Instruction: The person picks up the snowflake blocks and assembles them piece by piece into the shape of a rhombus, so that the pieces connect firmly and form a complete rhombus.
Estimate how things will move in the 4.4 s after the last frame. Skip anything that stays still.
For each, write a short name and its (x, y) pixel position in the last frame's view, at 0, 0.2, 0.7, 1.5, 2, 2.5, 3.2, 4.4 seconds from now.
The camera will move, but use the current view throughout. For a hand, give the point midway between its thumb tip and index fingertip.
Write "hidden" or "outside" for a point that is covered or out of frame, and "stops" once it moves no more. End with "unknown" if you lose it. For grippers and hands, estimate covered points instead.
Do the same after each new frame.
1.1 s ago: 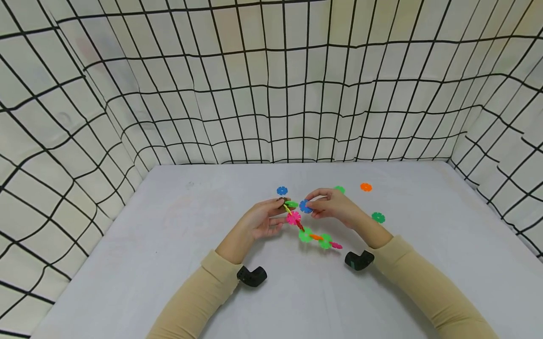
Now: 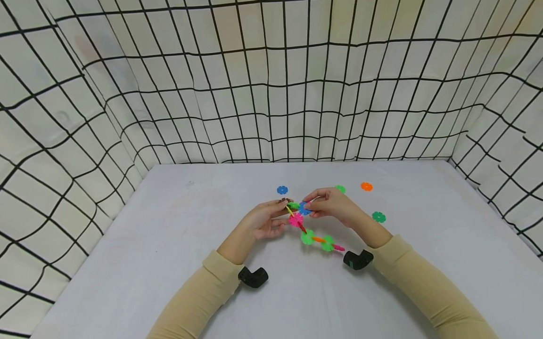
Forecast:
right hand: (293, 205) (295, 206) (293, 205) (298, 198) (299, 202) (298, 204) (298, 204) (308, 206)

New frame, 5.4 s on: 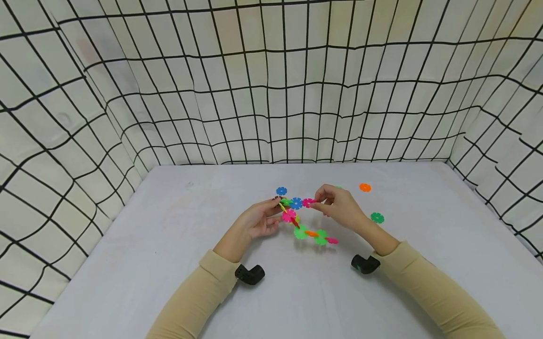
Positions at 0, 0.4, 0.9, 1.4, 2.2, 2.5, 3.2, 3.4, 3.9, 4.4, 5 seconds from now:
right hand: (302, 204) (301, 208) (301, 212) (301, 215) (299, 217) (299, 216) (312, 206) (321, 196) (328, 188) stops

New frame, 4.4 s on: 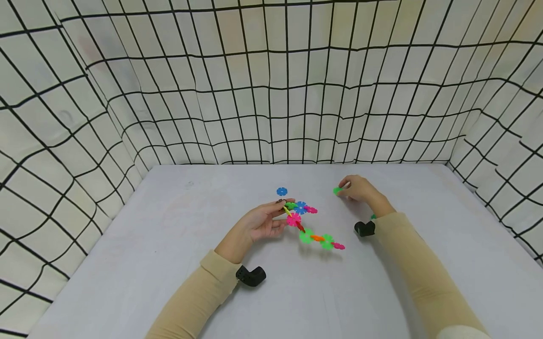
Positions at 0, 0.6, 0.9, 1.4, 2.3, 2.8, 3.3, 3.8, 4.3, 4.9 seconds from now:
light green snowflake block: (338, 190) (339, 190) (339, 190) (342, 189) (335, 201) (328, 212) (326, 214) (323, 215) (320, 214) (318, 213)
right hand: (328, 191) (329, 190) (329, 189) (330, 188) (321, 200) (316, 212) (313, 213) (310, 214) (306, 212) (305, 212)

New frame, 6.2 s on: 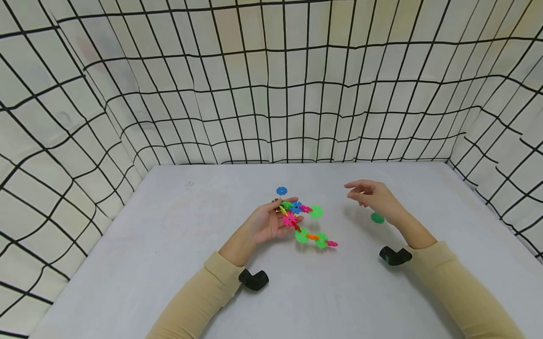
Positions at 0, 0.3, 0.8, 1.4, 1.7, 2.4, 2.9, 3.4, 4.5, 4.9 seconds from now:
light green snowflake block: (316, 212) (316, 212) (315, 211) (316, 210) (316, 209) (315, 208) (313, 205) (311, 204) (313, 202) (307, 206)
orange snowflake block: (365, 187) (365, 187) (365, 187) (364, 187) (365, 187) (364, 184) (345, 193) (329, 206) (324, 203) (318, 205)
left hand: (279, 198) (279, 198) (278, 197) (277, 197) (277, 197) (278, 198) (276, 198) (275, 199) (286, 205) (289, 205)
right hand: (336, 191) (345, 184) (353, 184) (353, 187) (355, 188) (354, 181) (337, 192) (322, 208) (318, 207) (312, 206)

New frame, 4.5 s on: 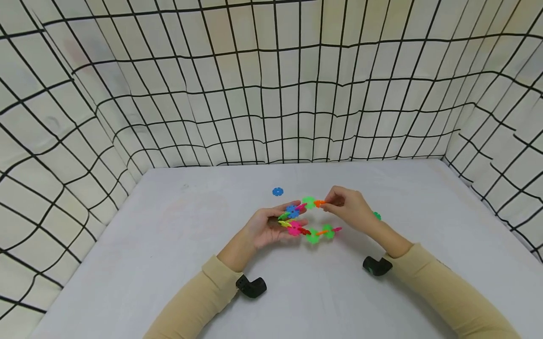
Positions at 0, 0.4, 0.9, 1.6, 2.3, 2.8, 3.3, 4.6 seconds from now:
multicolored snowflake block assembly: (304, 228) (302, 232) (300, 233) (303, 237) (307, 237) (306, 239) (306, 240) (289, 241)
blue snowflake block: (292, 212) (289, 217) (287, 220) (287, 229) (290, 231) (290, 234) (291, 236) (272, 235)
pink snowflake block: (301, 207) (297, 212) (294, 214) (291, 220) (294, 222) (293, 225) (293, 226) (276, 227)
light green snowflake block: (309, 202) (302, 206) (299, 207) (297, 212) (299, 213) (298, 215) (299, 218) (282, 219)
orange snowflake block: (319, 203) (314, 205) (310, 205) (307, 209) (308, 209) (308, 212) (308, 214) (290, 214)
left hand: (282, 206) (285, 206) (284, 211) (284, 215) (284, 217) (284, 219) (285, 220) (268, 221)
right hand: (313, 207) (307, 207) (303, 206) (300, 209) (302, 211) (301, 213) (300, 216) (285, 213)

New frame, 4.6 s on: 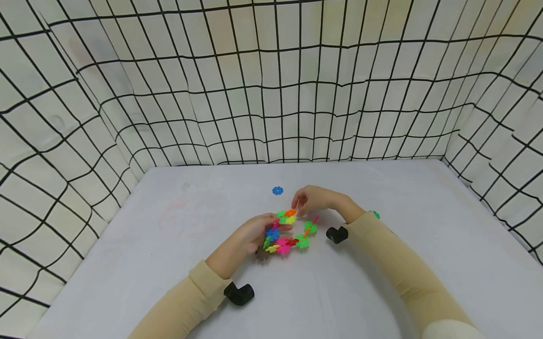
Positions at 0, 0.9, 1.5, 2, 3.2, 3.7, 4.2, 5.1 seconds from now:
multicolored snowflake block assembly: (288, 239) (286, 238) (290, 233) (296, 229) (301, 226) (303, 229) (302, 232) (305, 236)
blue snowflake block: (272, 234) (269, 232) (273, 229) (279, 225) (286, 222) (286, 225) (286, 227) (290, 235)
pink snowflake block: (276, 225) (273, 224) (276, 219) (282, 216) (289, 214) (290, 217) (290, 218) (292, 226)
light green snowflake block: (282, 218) (279, 216) (283, 212) (288, 207) (294, 205) (294, 208) (294, 210) (293, 217)
orange snowflake block: (290, 213) (289, 212) (291, 208) (295, 202) (301, 201) (300, 202) (300, 203) hidden
yellow snowflake block: (290, 219) (286, 219) (298, 206) (309, 191) (310, 196) (308, 196) (306, 200) (305, 203)
left hand: (268, 220) (267, 218) (271, 213) (274, 209) (281, 204) (288, 204) stops
right hand: (285, 212) (281, 216) (289, 203) (301, 189) (302, 192) (300, 193) (298, 194) (297, 197)

